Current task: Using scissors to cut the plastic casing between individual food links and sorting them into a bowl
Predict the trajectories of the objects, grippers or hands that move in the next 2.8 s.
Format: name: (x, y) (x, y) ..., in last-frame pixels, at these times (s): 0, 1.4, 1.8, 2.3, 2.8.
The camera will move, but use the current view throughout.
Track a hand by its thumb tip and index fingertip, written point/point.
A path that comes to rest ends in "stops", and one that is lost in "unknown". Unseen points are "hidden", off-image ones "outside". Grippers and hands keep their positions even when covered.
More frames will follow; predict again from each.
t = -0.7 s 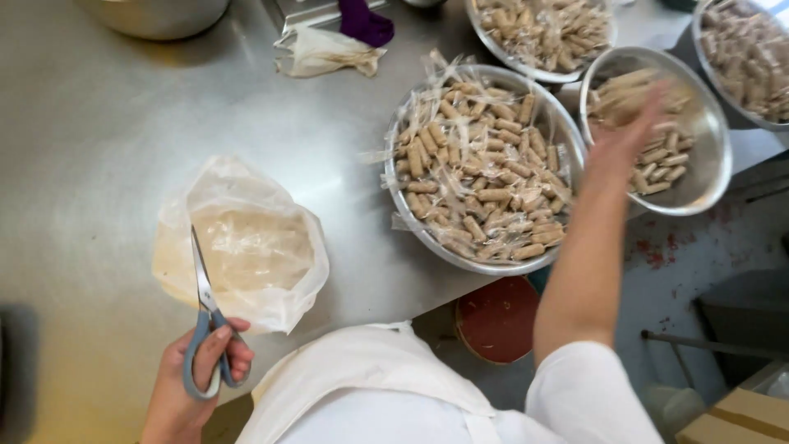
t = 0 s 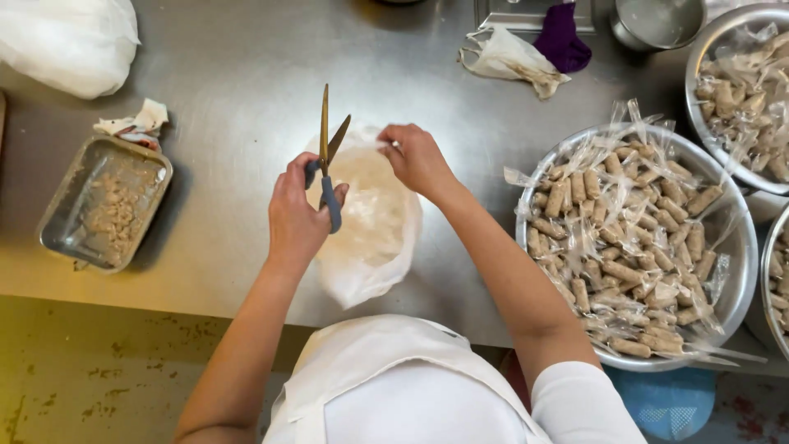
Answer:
gray-handled scissors: (325, 170) (351, 240) (414, 259) (587, 254) (580, 264)
white plastic bag: (366, 220) (373, 193) stops
bunch of plastic-cased food links: hidden (712, 248) (746, 213) (603, 243) (608, 235)
left hand: (351, 188)/(318, 157) (374, 247)/(360, 222) (434, 261)/(427, 237) (587, 262)/(601, 238) (569, 276)/(596, 252)
right hand: (379, 148)/(379, 145) (682, 240)/(696, 235) (721, 217)/(725, 220) (615, 239)/(583, 242) (594, 257)/(581, 233)

